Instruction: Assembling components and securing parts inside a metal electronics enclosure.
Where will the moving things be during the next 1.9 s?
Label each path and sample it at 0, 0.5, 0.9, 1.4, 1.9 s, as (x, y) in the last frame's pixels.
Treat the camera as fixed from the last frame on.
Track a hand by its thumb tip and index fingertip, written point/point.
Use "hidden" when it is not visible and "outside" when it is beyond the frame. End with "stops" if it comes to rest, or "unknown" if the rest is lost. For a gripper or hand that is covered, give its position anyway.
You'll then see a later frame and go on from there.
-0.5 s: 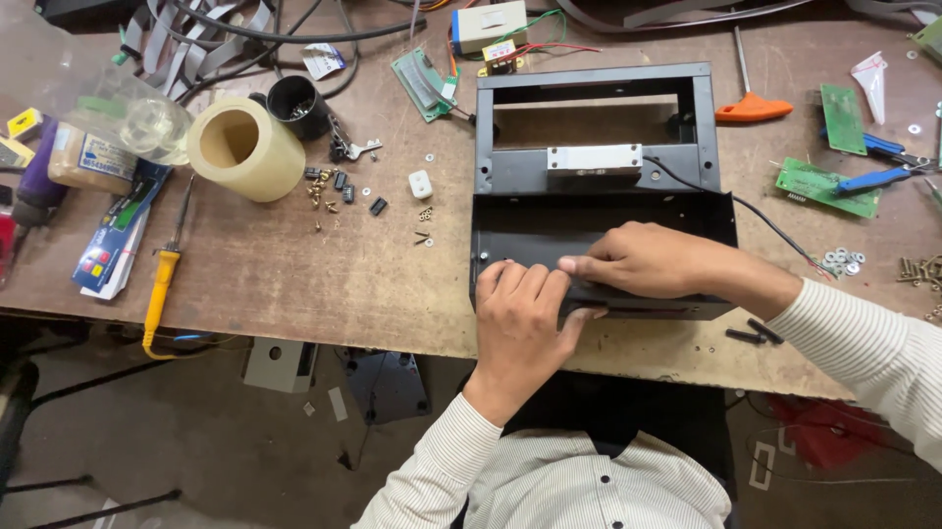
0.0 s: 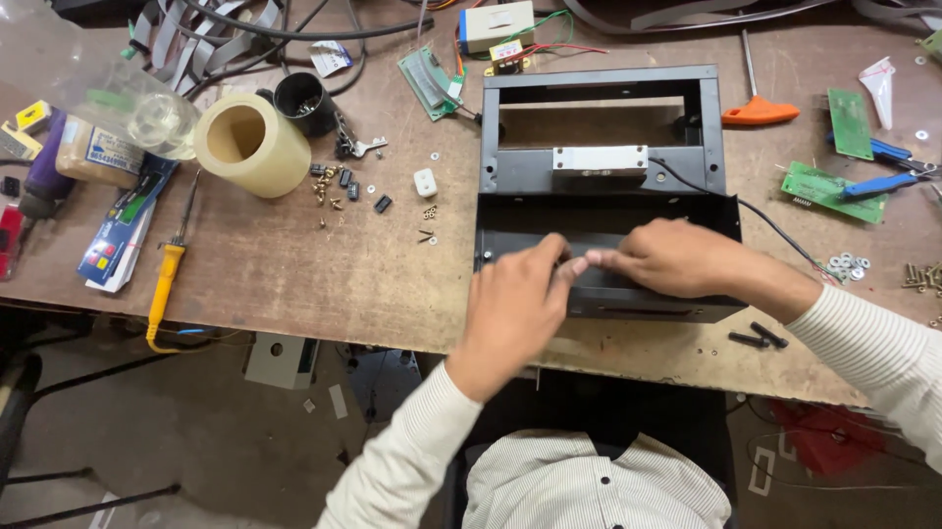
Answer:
left hand: (589, 265)/(561, 269) (587, 276)/(586, 279) (599, 283)/(601, 282) (595, 282)/(613, 277) (592, 283)/(609, 278)
right hand: (597, 261)/(635, 277) (655, 221)/(665, 225) (651, 226)/(659, 225) (704, 207)/(701, 222) (915, 323)/(924, 314)

